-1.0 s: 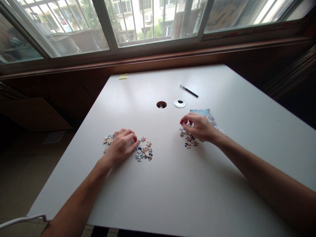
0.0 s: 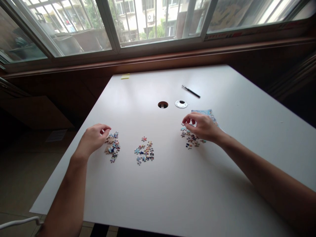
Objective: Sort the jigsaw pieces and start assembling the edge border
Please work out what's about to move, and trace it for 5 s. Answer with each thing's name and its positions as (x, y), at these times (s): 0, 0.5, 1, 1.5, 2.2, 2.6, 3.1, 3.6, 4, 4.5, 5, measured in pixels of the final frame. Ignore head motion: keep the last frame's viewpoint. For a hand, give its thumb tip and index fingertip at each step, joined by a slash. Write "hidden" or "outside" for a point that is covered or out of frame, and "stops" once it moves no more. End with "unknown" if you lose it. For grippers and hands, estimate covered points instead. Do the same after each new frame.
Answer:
black patterned jigsaw piece: hidden (106, 131) (150, 134) (166, 154) (178, 129) (178, 131) (177, 132) hidden hidden hidden hidden
blue-purple jigsaw piece: hidden hidden hidden hidden hidden hidden hidden (115, 134) (140, 135) (152, 139) (162, 144)
left hand: (109, 131)/(110, 131) (108, 131)/(108, 128) (136, 153)/(147, 135) (142, 194)/(164, 156) (135, 204)/(159, 187) (136, 205)/(158, 189) (110, 128)/(112, 128) (116, 136)/(116, 134) (136, 138)/(136, 135) (145, 149)/(150, 140) (149, 164)/(160, 144)
right hand: (186, 124)/(185, 125) (186, 124)/(185, 125) (178, 132)/(177, 133) (167, 154)/(165, 154) (182, 128)/(178, 129) (181, 131)/(178, 132) (181, 131)/(179, 133) (181, 132)/(180, 133) (182, 132)/(179, 133) (183, 129)/(182, 133) (170, 151)/(167, 143)

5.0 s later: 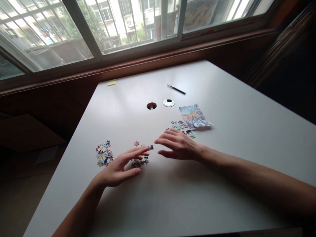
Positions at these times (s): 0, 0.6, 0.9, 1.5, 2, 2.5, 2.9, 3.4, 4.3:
blue-purple jigsaw piece: (151, 147) (155, 156) (157, 150) (164, 130) (168, 127) hidden hidden hidden hidden
left hand: (140, 171)/(149, 148) (142, 188)/(154, 160) (142, 185)/(155, 160) (139, 176)/(150, 160) (138, 174)/(148, 163) (139, 175)/(149, 164) (111, 143)/(113, 137) (105, 144)/(107, 142) (108, 147)/(107, 146)
right hand: (160, 153)/(157, 145) (159, 157)/(157, 156) (161, 151)/(158, 150) (167, 131)/(166, 130) (171, 126)/(171, 125) (171, 126)/(171, 125) (171, 126)/(171, 126) (170, 127)/(167, 126) (172, 128)/(168, 127)

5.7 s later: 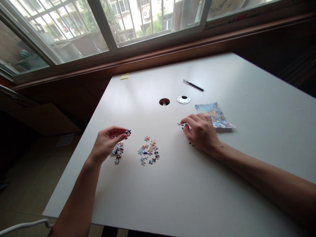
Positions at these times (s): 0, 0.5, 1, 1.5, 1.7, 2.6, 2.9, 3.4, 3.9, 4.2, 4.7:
dark blue jigsaw piece: (128, 132) (140, 140) (142, 143) stops
grey-blue edge jigsaw piece: hidden hidden hidden hidden hidden (120, 133) (128, 132) (131, 134) (138, 138) (146, 144) (151, 151)
left hand: (127, 135)/(126, 131) (138, 142)/(139, 140) (141, 145)/(141, 142) (119, 133)/(120, 132) (122, 138)/(118, 139) (122, 133)/(121, 133) (129, 135)/(130, 128) (135, 139)/(134, 131) (139, 143)/(138, 134) (146, 149)/(149, 141) (149, 153)/(151, 150)
right hand: (187, 125)/(182, 124) (187, 125)/(182, 125) (187, 125)/(182, 126) (187, 126)/(182, 125) (187, 126)/(182, 126) (187, 126)/(182, 126) (186, 126)/(182, 126) (186, 126)/(182, 126) (180, 134)/(176, 135) (175, 144)/(173, 142) (173, 156)/(162, 152)

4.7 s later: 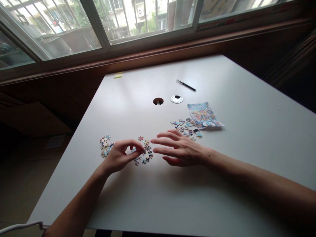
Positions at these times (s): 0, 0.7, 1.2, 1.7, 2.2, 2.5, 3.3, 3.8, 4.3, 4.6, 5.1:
grey-blue edge jigsaw piece: (143, 151) (145, 153) (156, 156) (156, 153) (163, 132) (172, 124) hidden hidden hidden hidden hidden
dark green jigsaw piece: hidden hidden hidden hidden hidden hidden hidden (108, 136) (113, 134) (121, 135) (127, 142)
left hand: (142, 152)/(144, 150) (143, 153)/(146, 151) (151, 158)/(153, 158) (148, 156)/(152, 155) (143, 150)/(144, 148) (142, 149)/(143, 147) (113, 130)/(113, 128) (109, 139)/(108, 137) (113, 134)/(111, 134) (119, 135)/(117, 133) (125, 140)/(125, 140)
right hand: (166, 155)/(155, 152) (165, 157)/(153, 154) (160, 156)/(159, 156) (162, 153)/(160, 153) (169, 132)/(169, 133) (175, 124)/(177, 126) (174, 127)/(175, 126) stops

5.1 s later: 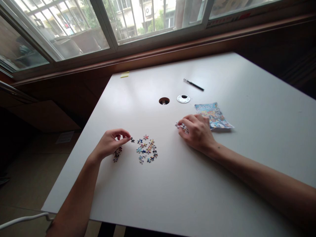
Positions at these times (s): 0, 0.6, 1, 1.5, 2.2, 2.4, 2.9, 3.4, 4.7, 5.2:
light blue jigsaw piece: hidden hidden hidden (113, 139) (120, 131) (122, 130) (128, 133) (136, 137) (142, 135) (142, 135)
left hand: (131, 138)/(130, 138) (119, 133)/(120, 133) (112, 144)/(116, 140) (112, 140)/(114, 139) (120, 135)/(120, 130) (122, 136)/(121, 130) (126, 137)/(126, 135) (134, 139)/(135, 139) (135, 139)/(141, 137) (115, 131)/(120, 130)

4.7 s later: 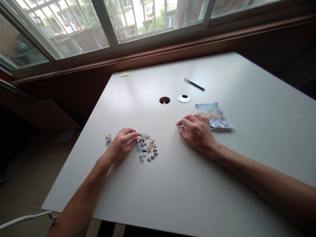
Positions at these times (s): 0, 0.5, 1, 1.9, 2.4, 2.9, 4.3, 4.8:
orange multicolored jigsaw piece: hidden hidden hidden (123, 138) (128, 133) (131, 133) (137, 138) (137, 138)
left hand: (136, 139)/(142, 136) (116, 130)/(121, 130) (118, 143)/(123, 141) (124, 140)/(125, 140) (125, 139)/(124, 136) (129, 138)/(127, 135) (113, 127)/(117, 126) (115, 135)/(111, 136)

